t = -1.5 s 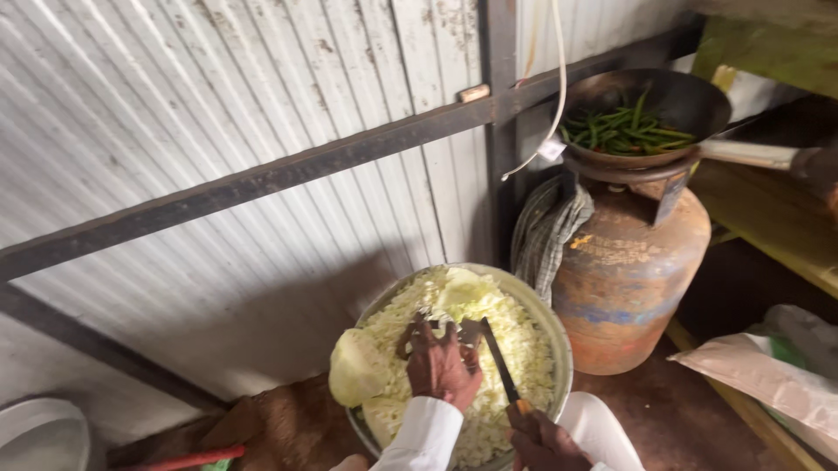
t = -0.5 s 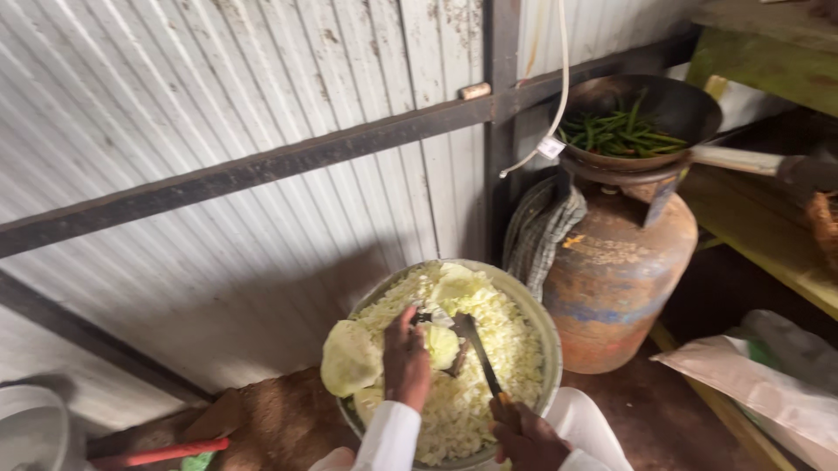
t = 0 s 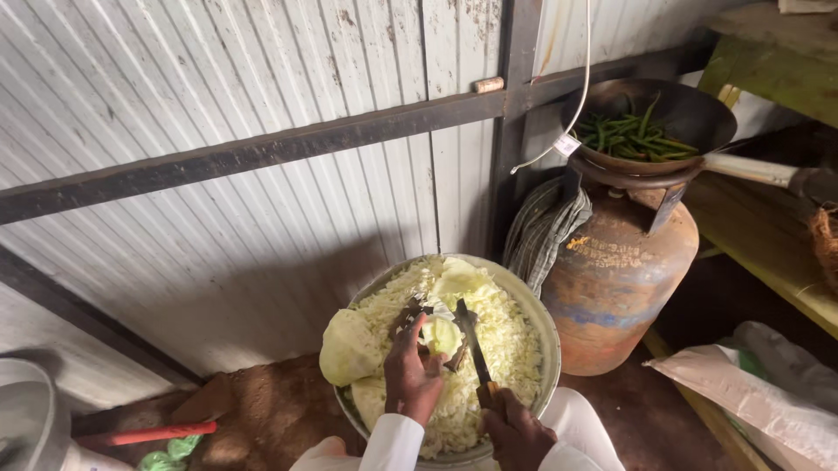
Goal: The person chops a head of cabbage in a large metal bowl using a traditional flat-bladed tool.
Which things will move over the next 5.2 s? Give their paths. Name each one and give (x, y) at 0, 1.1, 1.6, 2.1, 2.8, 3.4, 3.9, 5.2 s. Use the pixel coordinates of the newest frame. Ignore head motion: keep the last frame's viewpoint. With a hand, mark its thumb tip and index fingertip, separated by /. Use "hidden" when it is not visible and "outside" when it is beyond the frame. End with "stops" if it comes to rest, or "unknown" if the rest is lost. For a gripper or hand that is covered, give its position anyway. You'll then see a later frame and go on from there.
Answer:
kitchen knife with dark blade: (481, 365) (473, 369) (475, 374) (477, 360) (469, 351) (472, 365) (462, 354) (474, 371)
right hand: (502, 415)/(501, 400) (474, 412)/(482, 383) (482, 417)/(491, 400) (484, 412)/(487, 389) (473, 401)/(487, 391) (474, 411)/(494, 399) (474, 406)/(486, 400) (482, 420)/(503, 393)

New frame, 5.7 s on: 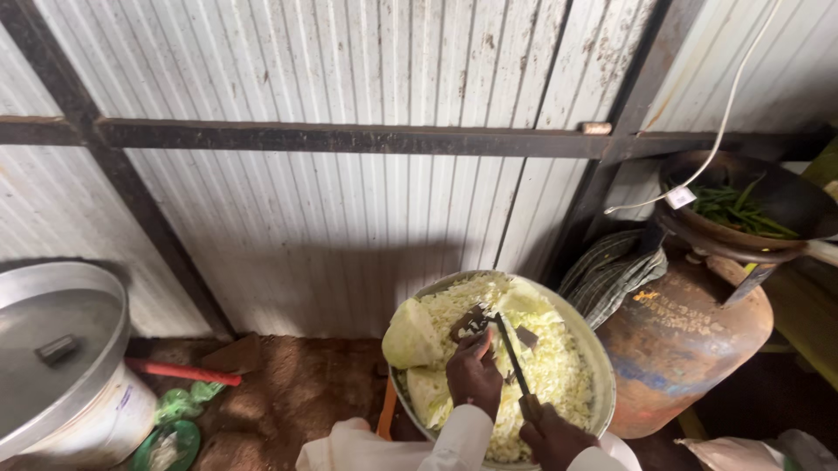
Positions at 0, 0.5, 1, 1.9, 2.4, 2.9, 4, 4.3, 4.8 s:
kitchen knife with dark blade: (517, 369) (512, 367) (502, 360) (497, 386) (507, 377) (568, 383) (544, 374) (539, 368) (535, 383)
small cabbage chunk: (500, 345) (502, 346) (504, 346) (494, 343) (501, 347) (518, 346) (508, 344) (512, 346) (506, 340)
left hand: (486, 357)/(490, 330) (486, 355)/(492, 334) (494, 351)/(499, 338) (477, 352)/(480, 337) (484, 355)/(483, 336) (550, 360)/(496, 325) (488, 363)/(501, 320) (490, 353)/(510, 321) (488, 353)/(503, 317)
right hand: (525, 424)/(533, 411) (514, 418)/(525, 417) (495, 414)/(522, 414) (501, 432)/(520, 417) (512, 433)/(526, 432) (572, 447)/(584, 436) (541, 422)/(541, 418) (537, 416)/(543, 422) (539, 434)/(545, 435)

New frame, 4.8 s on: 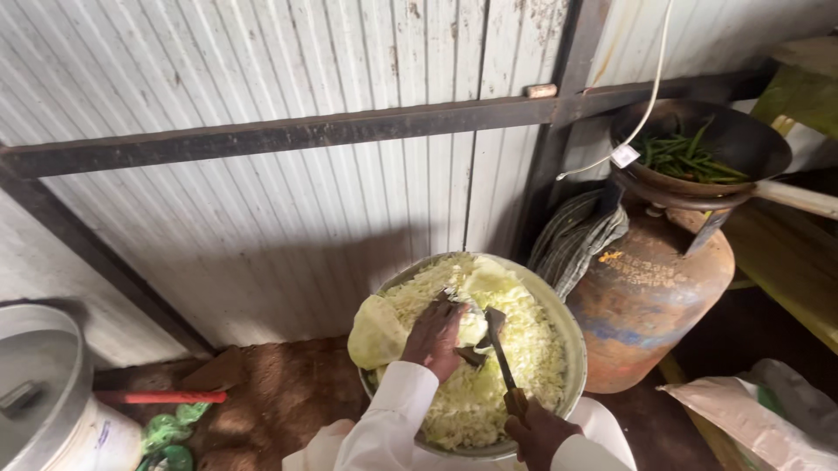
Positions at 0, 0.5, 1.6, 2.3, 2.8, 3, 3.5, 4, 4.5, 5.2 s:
kitchen knife with dark blade: (504, 366) (522, 341) (509, 327) (481, 326) (483, 325) (501, 327) (500, 346) (488, 346) (509, 355) (500, 354)
left hand: (453, 343)/(465, 304) (452, 345)/(459, 304) (461, 345)/(455, 305) (457, 360)/(455, 300) (460, 351)/(451, 304) (453, 349)/(450, 299) (448, 349)/(463, 313) (452, 343)/(461, 314) (444, 352)/(454, 306) (438, 358)/(452, 314)
right hand: (512, 419)/(520, 417) (508, 391)/(522, 390) (496, 369)/(506, 378) (470, 351)/(470, 364) (481, 351)/(473, 358) (501, 354)/(497, 357) (502, 383)/(501, 371) (498, 394)/(512, 390) (512, 399)/(524, 399) (499, 396)/(508, 389)

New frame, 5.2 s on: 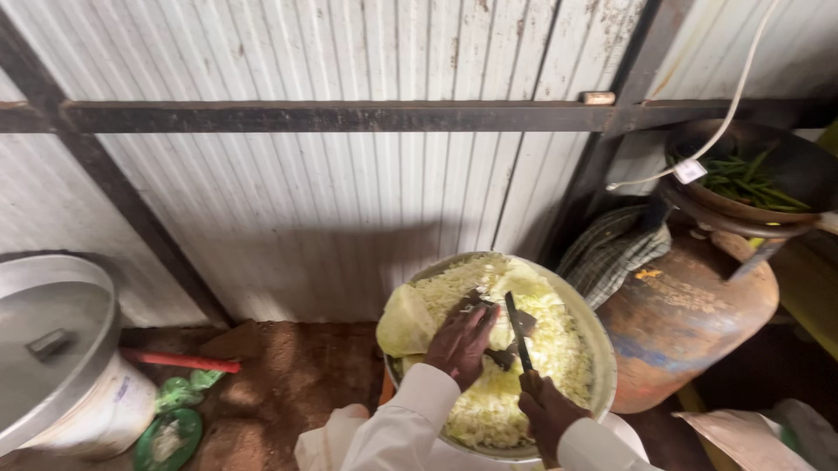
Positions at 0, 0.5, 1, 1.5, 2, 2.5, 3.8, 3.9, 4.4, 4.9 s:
kitchen knife with dark blade: (522, 351) (516, 364) (516, 351) (513, 367) (518, 353) (494, 344) (496, 341) (491, 341) (531, 362) (505, 359)
small cabbage chunk: (499, 330) (490, 329) (494, 333) (495, 333) (494, 334) (481, 331) (485, 332) (483, 328) (488, 336) (484, 336)
right hand: (520, 392)/(527, 386) (519, 412)/(539, 408) (514, 393)/(530, 394) (517, 410)/(533, 405) (520, 400)/(528, 397) (492, 391)/(514, 387) (494, 391)/(501, 368) (495, 393)/(513, 375) (530, 405)/(550, 407) (501, 405)/(516, 411)

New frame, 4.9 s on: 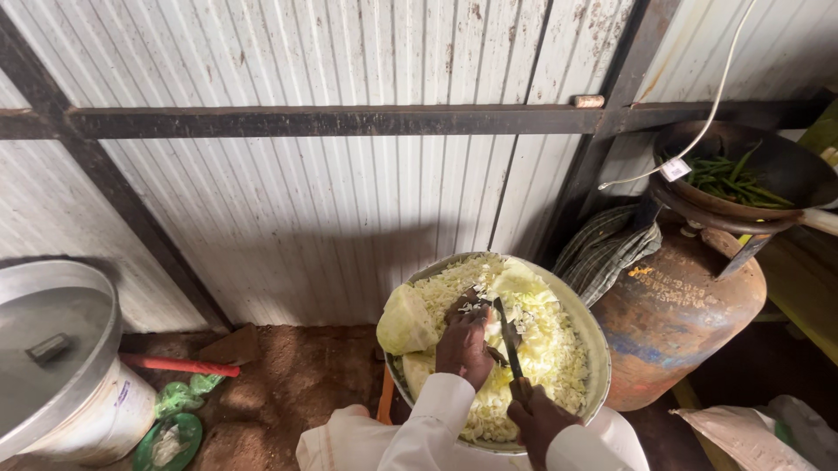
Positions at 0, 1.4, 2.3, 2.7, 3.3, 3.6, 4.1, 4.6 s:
kitchen knife with dark blade: (513, 357) (536, 359) (509, 364) (537, 367) (534, 378) (553, 390) (526, 375) (541, 357)
right hand: (510, 401)/(525, 407) (538, 409)/(545, 396) (508, 412)/(522, 403) (541, 414)/(560, 414) (543, 436)/(561, 424) (562, 433)/(579, 427) (525, 428)/(549, 419) (543, 408)/(558, 413)

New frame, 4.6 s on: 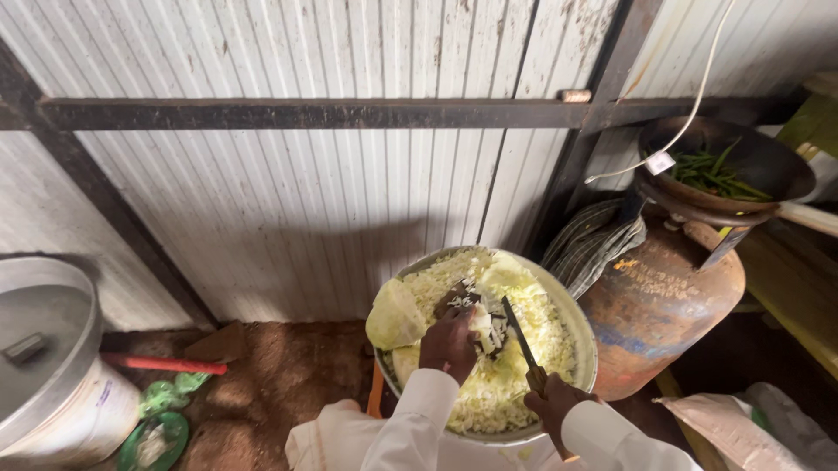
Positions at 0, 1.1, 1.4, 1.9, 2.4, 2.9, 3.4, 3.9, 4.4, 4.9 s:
kitchen knife with dark blade: (528, 353) (506, 353) (521, 359) (529, 374) (526, 370) (540, 354) (530, 357) (537, 368) (526, 368) (517, 352)
left hand: (469, 336)/(474, 310) (468, 338)/(473, 312) (472, 339)/(478, 314) (472, 337)/(475, 311) (474, 341)/(479, 316) (473, 337)/(487, 312) (476, 332)/(491, 309) (485, 331)/(498, 311) (485, 334)/(494, 317) (487, 337)/(494, 314)
right hand: (530, 404)/(545, 409) (506, 396)/(524, 395) (529, 409)/(545, 411) (540, 411)/(555, 418) (534, 425)/(541, 411) (545, 399)/(558, 403) (533, 404)/(538, 414) (540, 417)/(545, 411) (529, 424)/(532, 416) (514, 397)/(521, 400)

